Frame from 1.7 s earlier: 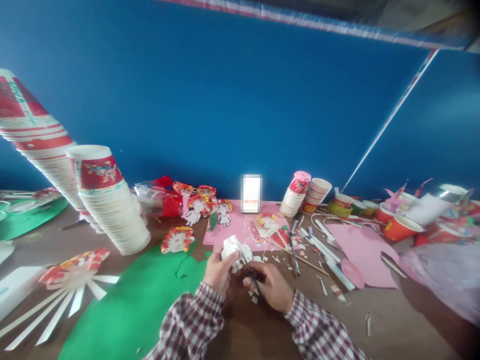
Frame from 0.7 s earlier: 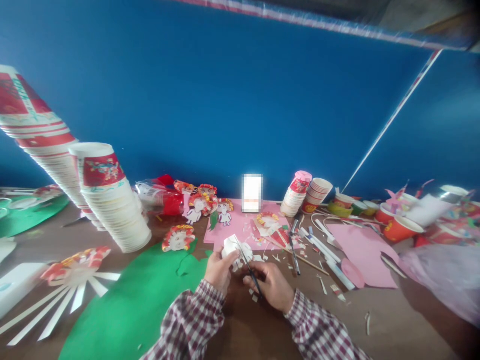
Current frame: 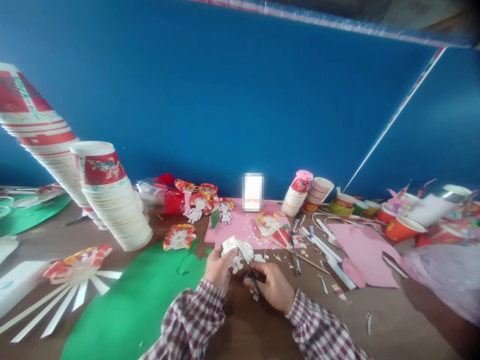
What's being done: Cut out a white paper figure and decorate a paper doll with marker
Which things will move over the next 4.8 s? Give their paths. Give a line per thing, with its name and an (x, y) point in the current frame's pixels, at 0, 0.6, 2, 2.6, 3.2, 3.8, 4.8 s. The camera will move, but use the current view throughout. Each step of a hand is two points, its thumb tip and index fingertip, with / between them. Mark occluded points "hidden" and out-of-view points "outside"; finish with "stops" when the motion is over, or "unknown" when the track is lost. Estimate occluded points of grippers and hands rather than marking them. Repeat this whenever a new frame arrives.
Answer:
left hand: (241, 247)/(234, 244) (244, 249)/(238, 242) (246, 252)/(242, 246) (246, 253)/(242, 248) (243, 249)/(242, 247) (246, 255)/(241, 246) (246, 257)/(244, 249)

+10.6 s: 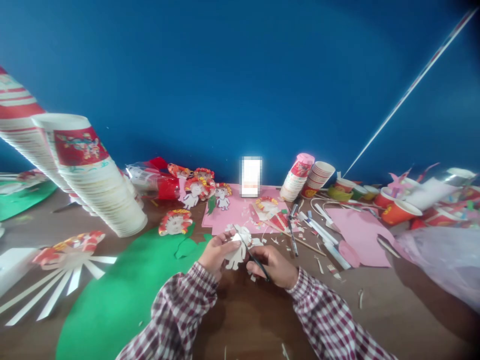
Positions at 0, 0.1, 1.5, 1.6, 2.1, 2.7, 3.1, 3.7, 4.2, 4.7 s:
black-handled scissors: (253, 257) (254, 257) (254, 258) (254, 257) (253, 254) (251, 255) (251, 255) (250, 254) (249, 254) (255, 247)
right hand: (246, 270)/(245, 267) (246, 271)/(246, 267) (246, 269)/(249, 267) (246, 269)/(248, 266) (248, 264)/(247, 265) (245, 267)/(248, 267) (245, 266)/(249, 267) (243, 265)/(243, 264) (242, 264)/(242, 264) (245, 254)/(245, 248)

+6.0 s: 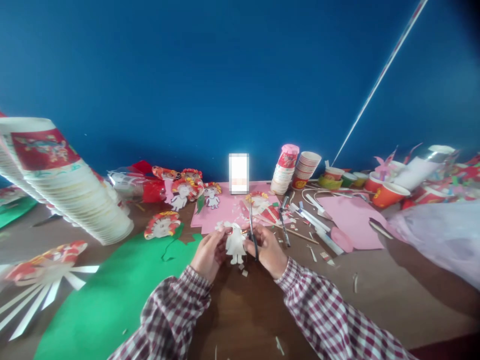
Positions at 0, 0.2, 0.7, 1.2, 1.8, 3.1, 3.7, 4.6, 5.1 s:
white paper figure: (236, 244) (235, 248) (229, 243) (230, 242) (220, 237) (221, 234) (219, 235) (218, 240) (236, 271)
black-handled scissors: (253, 238) (252, 239) (248, 239) (249, 239) (241, 245) (238, 250) (238, 250) (238, 250) (259, 230)
left hand: (227, 227)/(232, 230) (236, 236)/(233, 234) (227, 231)/(223, 232) (227, 231)/(226, 230) (220, 229)/(215, 227) (216, 228)/(211, 226) (217, 228)/(213, 226) (222, 230)/(221, 229) (243, 262)/(243, 254)
right hand: (242, 245)/(244, 230) (242, 245)/(242, 231) (237, 252)/(238, 234) (237, 252)/(240, 232) (233, 255)/(232, 244) (230, 262)/(230, 253) (231, 261)/(229, 252) (231, 261)/(229, 251) (255, 226)/(250, 229)

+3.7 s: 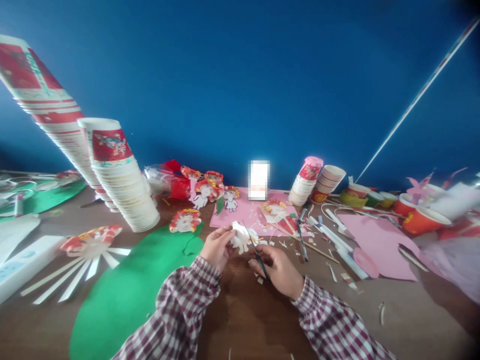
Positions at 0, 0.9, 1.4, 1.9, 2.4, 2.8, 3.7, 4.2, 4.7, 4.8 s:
white paper figure: (240, 237) (239, 241) (256, 275) (260, 323) (261, 281) (245, 242) (235, 233) (237, 234) (248, 239) (249, 241)
black-handled scissors: (257, 255) (257, 255) (280, 238) (285, 233) (285, 234) (264, 247) (257, 255) (256, 257) (257, 252) (257, 251)
left hand: (239, 230)/(234, 228) (245, 233)/(242, 232) (265, 268)/(263, 260) (274, 324)/(280, 317) (270, 272)/(267, 268) (247, 236)/(243, 233) (234, 228)/(229, 221) (234, 227)/(226, 225) (246, 233)/(241, 227) (247, 234)/(243, 230)
right hand: (250, 265)/(248, 255) (250, 265)/(247, 255) (277, 233)/(270, 236) (283, 230)/(278, 236) (284, 230)/(276, 232) (256, 253)/(256, 246) (250, 264)/(248, 255) (250, 265)/(250, 263) (253, 260)/(251, 249) (254, 260)/(252, 247)

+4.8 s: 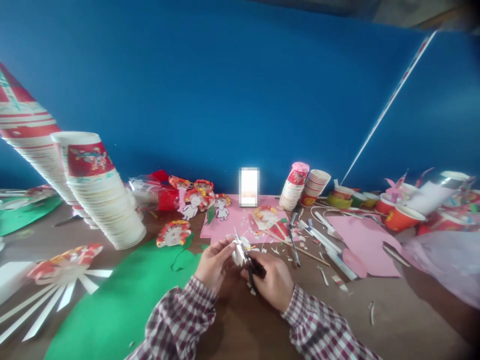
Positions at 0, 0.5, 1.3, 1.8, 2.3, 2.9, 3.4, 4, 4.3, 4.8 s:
white paper figure: (240, 251) (243, 254) (243, 254) (243, 254) (242, 253) (238, 252) (239, 252) (240, 260) stops
black-handled scissors: (248, 261) (250, 258) (250, 258) (250, 258) (250, 258) (251, 259) (261, 250) (259, 255) stops
left hand: (238, 244)/(234, 240) (242, 246)/(238, 245) (243, 246)/(239, 245) (242, 247)/(239, 245) (241, 246)/(238, 243) (237, 243)/(231, 235) (235, 242)/(227, 238) (243, 248)/(238, 242) (243, 249)/(238, 245) (247, 251)/(244, 250)
right hand: (246, 270)/(244, 257) (248, 269)/(247, 251) (248, 268)/(247, 252) (249, 268)/(247, 255) (247, 268)/(247, 255) (247, 269)/(248, 260) (250, 260)/(252, 249) (248, 269)/(249, 253) stops

